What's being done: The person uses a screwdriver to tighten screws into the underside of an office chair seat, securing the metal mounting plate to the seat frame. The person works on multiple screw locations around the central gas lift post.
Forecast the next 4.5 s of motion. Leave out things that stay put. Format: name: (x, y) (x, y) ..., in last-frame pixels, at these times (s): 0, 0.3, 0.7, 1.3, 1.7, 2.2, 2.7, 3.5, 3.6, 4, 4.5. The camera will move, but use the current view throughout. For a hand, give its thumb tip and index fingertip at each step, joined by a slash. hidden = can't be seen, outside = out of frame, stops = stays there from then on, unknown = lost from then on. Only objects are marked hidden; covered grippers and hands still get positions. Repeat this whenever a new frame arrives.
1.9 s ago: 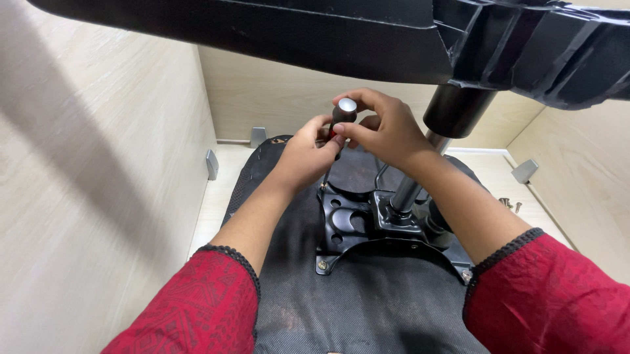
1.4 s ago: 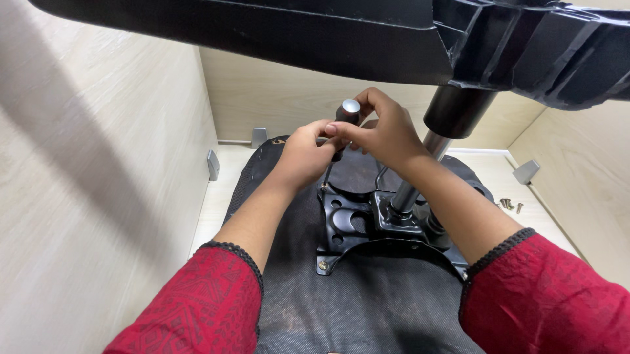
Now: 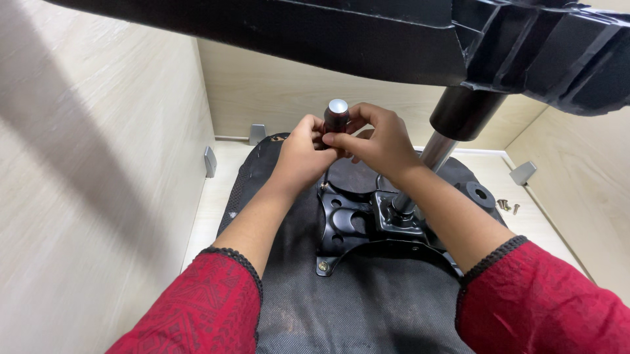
left hand: (343, 148)/(330, 131) (331, 146)/(337, 134) (342, 149)/(321, 132) (336, 147)/(326, 129) (334, 145)/(335, 136) (336, 144)/(328, 135) (339, 146)/(335, 136) (340, 143)/(344, 129) (342, 148)/(332, 126) (338, 143)/(321, 126) (333, 148)/(327, 123)
right hand: (327, 140)/(336, 127) (326, 138)/(338, 121) (329, 143)/(329, 123) (329, 142)/(329, 123) (324, 141)/(341, 126) (332, 141)/(335, 130) (329, 133)/(343, 120) (329, 133)/(338, 117) (327, 138)/(338, 124) (328, 141)/(323, 116) (327, 141)/(340, 119)

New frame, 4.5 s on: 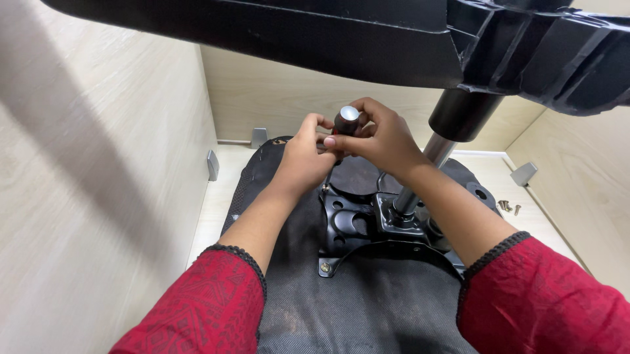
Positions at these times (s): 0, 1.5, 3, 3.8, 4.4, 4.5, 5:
left hand: (335, 150)/(329, 125) (336, 153)/(343, 141) (339, 155)/(339, 145) (351, 156)/(345, 141) (340, 151)/(341, 132) (337, 156)/(338, 144) (344, 152)/(331, 131)
right hand: (330, 143)/(342, 121) (327, 143)/(348, 131) (331, 148)/(333, 129) (333, 140)/(339, 122) (336, 146)/(328, 120) stops

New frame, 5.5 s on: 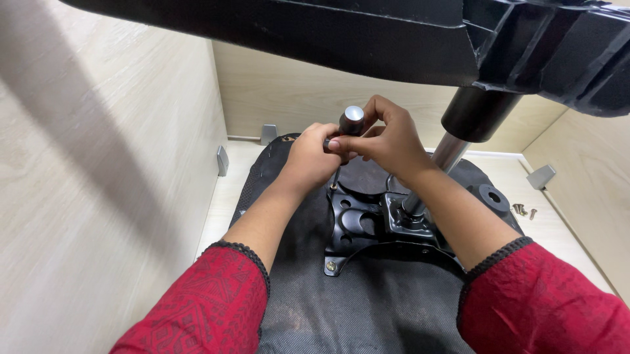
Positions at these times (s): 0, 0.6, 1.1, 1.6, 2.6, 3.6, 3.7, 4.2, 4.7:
black and red screwdriver with silver cap: (348, 133) (349, 133) (348, 129) (343, 131) (348, 132) (342, 133) (342, 133) (338, 134) (336, 138)
left hand: (354, 154)/(347, 134) (358, 157)/(338, 142) (349, 146)/(347, 134) (354, 149)/(339, 137) (345, 152)/(344, 141) (350, 153)/(345, 143) (349, 152)/(342, 139) (346, 154)/(338, 142) (349, 160)/(331, 146)
right hand: (333, 145)/(357, 128) (340, 147)/(348, 127) (343, 136)/(345, 112) (331, 144)/(352, 126) (331, 146)/(354, 127) (343, 143)/(334, 114) (343, 142)/(333, 117) (324, 148)/(344, 128) (334, 151)/(345, 132)

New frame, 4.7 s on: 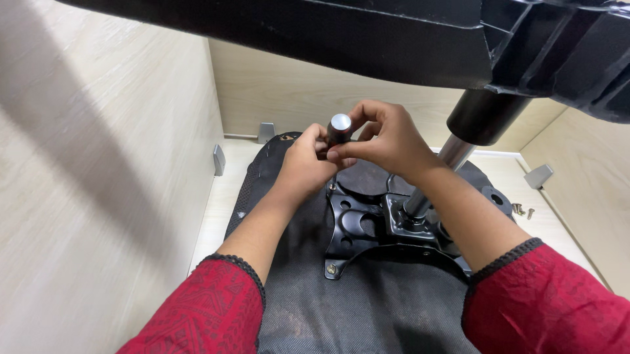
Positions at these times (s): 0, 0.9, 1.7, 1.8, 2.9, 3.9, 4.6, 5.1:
black and red screwdriver with silver cap: (338, 140) (362, 135) (346, 133) (348, 133) (358, 133) (356, 130) (351, 128) (346, 129)
left hand: (350, 162)/(333, 148) (361, 157)/(358, 147) (352, 157)/(347, 143) (351, 156)/(353, 143) (355, 150)/(352, 134) (361, 150)/(360, 139) (364, 144)/(349, 135) (353, 141)/(343, 126)
right hand: (336, 154)/(348, 134) (335, 146)/(366, 131) (335, 146)/(353, 126) (330, 145)/(358, 126) (348, 132)/(355, 110) (342, 143)/(352, 117) (341, 129)/(363, 115) (349, 133)/(343, 105)

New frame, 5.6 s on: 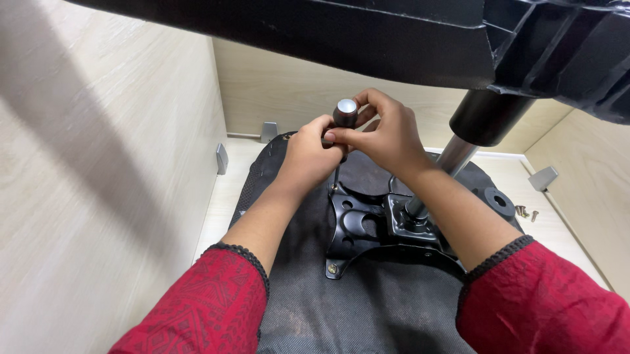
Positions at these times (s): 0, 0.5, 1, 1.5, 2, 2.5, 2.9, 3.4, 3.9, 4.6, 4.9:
left hand: (344, 146)/(341, 133) (353, 144)/(336, 123) (348, 147)/(343, 133) (348, 147)/(338, 128) (345, 144)/(339, 132) (344, 143)/(336, 134) (338, 142)/(337, 136) (343, 149)/(336, 123) (327, 148)/(341, 118) (346, 141)/(346, 124) (351, 150)/(347, 128)
right hand: (328, 137)/(347, 113) (339, 133)/(342, 115) (325, 138)/(355, 123) (341, 137)/(341, 113) (332, 133)/(352, 117) (339, 129)/(340, 101) (342, 126)/(335, 99) (337, 124)/(348, 103) (336, 126)/(348, 105) (345, 131)/(339, 100) (345, 126)/(342, 100)

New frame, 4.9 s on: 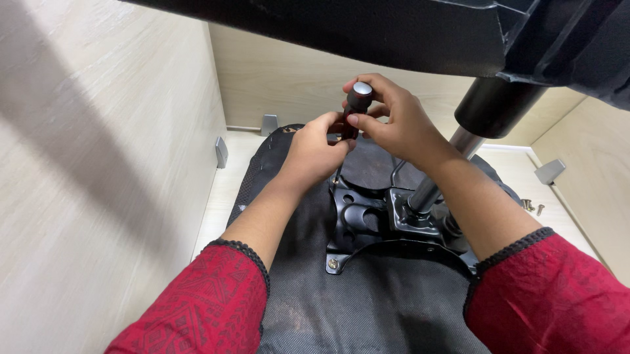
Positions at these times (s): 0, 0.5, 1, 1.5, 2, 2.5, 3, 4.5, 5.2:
black and red screwdriver with silver cap: (352, 117) (356, 115) (351, 118) (352, 118) (359, 118) (351, 117) (350, 119) (356, 121) (375, 138)
left hand: (354, 143)/(349, 120) (361, 132)/(352, 113) (355, 132)/(347, 112) (359, 131)/(348, 105) (367, 131)/(357, 117) (363, 128)/(345, 104) (362, 129)/(344, 108) (355, 137)/(352, 112) (372, 176)/(363, 137)
right hand: (347, 118)/(345, 91) (347, 115)/(350, 85) (353, 115)/(345, 80) (348, 116)/(345, 87) (346, 112)/(343, 92) (348, 114)/(346, 88) (343, 113)/(344, 92) (344, 128)/(357, 108) (377, 132)/(390, 111)

